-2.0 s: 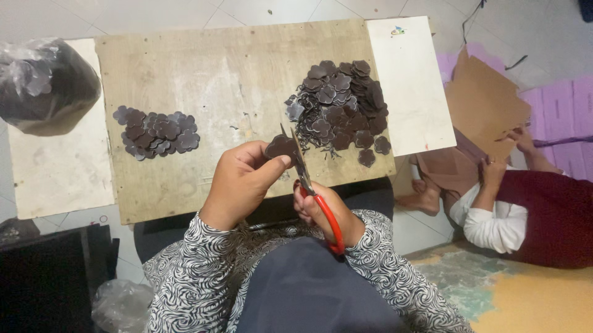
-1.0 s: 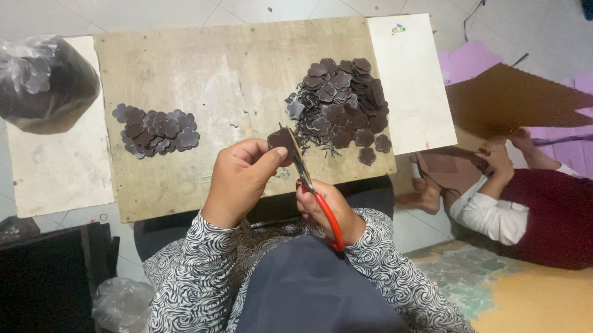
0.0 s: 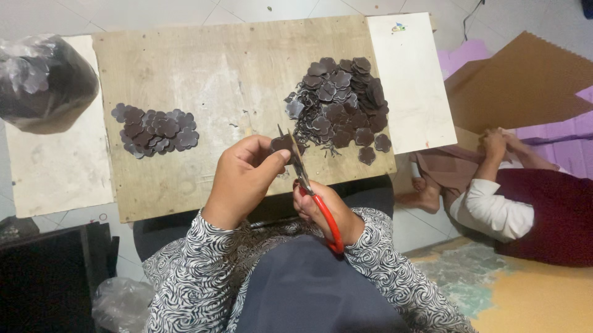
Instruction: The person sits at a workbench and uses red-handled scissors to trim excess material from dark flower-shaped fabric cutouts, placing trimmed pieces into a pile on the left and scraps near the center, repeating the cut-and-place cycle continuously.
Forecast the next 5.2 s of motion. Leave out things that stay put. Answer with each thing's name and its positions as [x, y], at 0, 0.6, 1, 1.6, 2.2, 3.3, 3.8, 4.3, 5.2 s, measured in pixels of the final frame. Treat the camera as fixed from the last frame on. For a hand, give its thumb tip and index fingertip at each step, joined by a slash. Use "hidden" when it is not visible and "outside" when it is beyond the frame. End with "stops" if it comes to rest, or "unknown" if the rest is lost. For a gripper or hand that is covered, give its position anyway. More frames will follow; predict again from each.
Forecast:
dark flower-shaped fabric cutout: [284, 149] [288, 153] [293, 161] [292, 156] [293, 161] [295, 163] [294, 156] [289, 154] [280, 152]
left hand: [285, 154]/[286, 156] [289, 158]/[289, 157] [293, 163]/[294, 165] [290, 157]/[292, 160] [293, 161]/[294, 168] [292, 161]/[298, 168] [294, 156]/[296, 162] [287, 154]/[292, 156] [277, 149]/[282, 152]
right hand: [305, 198]/[301, 209] [308, 197]/[297, 208] [311, 197]/[292, 207] [311, 198]/[291, 205] [311, 196]/[293, 204] [312, 198]/[287, 193] [309, 191]/[299, 202] [309, 189]/[303, 202] [301, 191]/[301, 207]

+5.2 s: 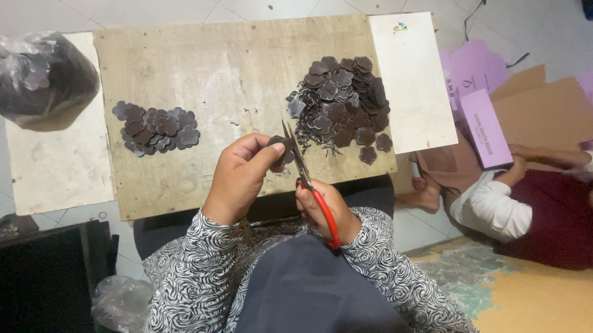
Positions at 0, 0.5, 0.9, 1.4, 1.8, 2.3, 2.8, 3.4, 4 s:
left hand: [278, 148]/[283, 150] [274, 143]/[279, 146] [287, 154]/[288, 155] [286, 152]/[286, 153] [281, 147]/[283, 147] [285, 154]/[282, 145] [288, 155]/[280, 145] [280, 150]/[271, 139] [278, 152]/[270, 137]

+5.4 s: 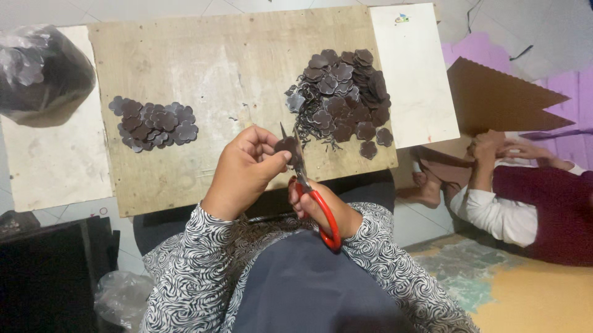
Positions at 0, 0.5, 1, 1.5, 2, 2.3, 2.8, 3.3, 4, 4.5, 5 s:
dark flower-shaped fabric cutout: [287, 150] [290, 157] [290, 154] [298, 156] [297, 156] [296, 158] [294, 154] [295, 154] [288, 152] [282, 150] [277, 148]
left hand: [285, 155]/[281, 147] [288, 158]/[287, 158] [287, 153]/[287, 151] [298, 154]/[300, 154] [293, 154]/[297, 158] [293, 155]/[296, 158] [293, 153]/[295, 152] [294, 148]/[296, 150] [288, 148]/[291, 146] [282, 146]/[285, 147] [280, 143]/[282, 143]
right hand: [304, 197]/[295, 204] [310, 198]/[291, 199] [311, 197]/[294, 203] [319, 193]/[294, 197] [320, 197]/[291, 195] [314, 194]/[291, 191] [312, 188]/[301, 197] [310, 184]/[300, 196] [306, 185]/[303, 198] [303, 186]/[301, 198] [303, 185]/[304, 202]

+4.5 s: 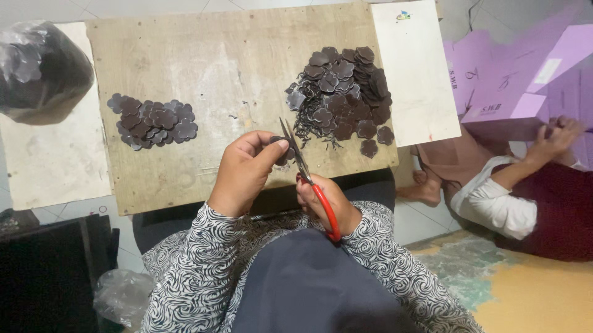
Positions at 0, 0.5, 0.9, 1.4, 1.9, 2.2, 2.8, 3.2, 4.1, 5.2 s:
left hand: [283, 145]/[286, 145] [280, 141]/[282, 141] [284, 148]/[283, 142] [284, 148]/[282, 143] [282, 150]/[278, 139] [284, 150]/[278, 141] [286, 149]/[278, 141] [285, 149]/[277, 142] [278, 147]/[270, 129] [278, 149]/[271, 134]

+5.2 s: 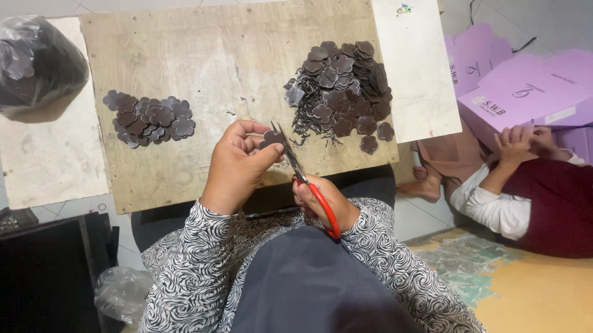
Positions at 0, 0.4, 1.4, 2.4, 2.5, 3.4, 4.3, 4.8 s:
red-handled scissors: [302, 178] [302, 178] [304, 177] [323, 165] [325, 165] [324, 174] [315, 178] [315, 180]
dark flower-shaped fabric cutout: [272, 142] [270, 139] [277, 142] [310, 133] [311, 132] [308, 129] [300, 143] [300, 148]
right hand: [301, 185]/[298, 197] [300, 187]/[299, 199] [301, 186]/[299, 197] [330, 181]/[320, 191] [330, 183]/[319, 193] [323, 189]/[311, 191] [316, 192]/[303, 194] [318, 197]/[295, 194]

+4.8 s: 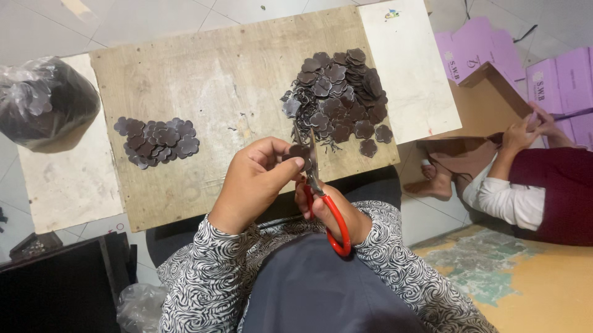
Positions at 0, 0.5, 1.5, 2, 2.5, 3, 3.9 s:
dark flower-shaped fabric cutout: [298, 156] [299, 156] [299, 156] [296, 155] [290, 154] [284, 150] [277, 153]
left hand: [297, 161]/[299, 158] [300, 159]/[301, 159] [301, 157]/[301, 159] [293, 154]/[298, 155] [286, 151]/[291, 153] [281, 148]/[285, 148] [281, 153]/[284, 155]
right hand: [318, 202]/[298, 201] [322, 199]/[300, 204] [314, 189]/[307, 201] [317, 189]/[308, 202] [313, 192]/[308, 204] [309, 190]/[307, 204] [306, 193]/[304, 204]

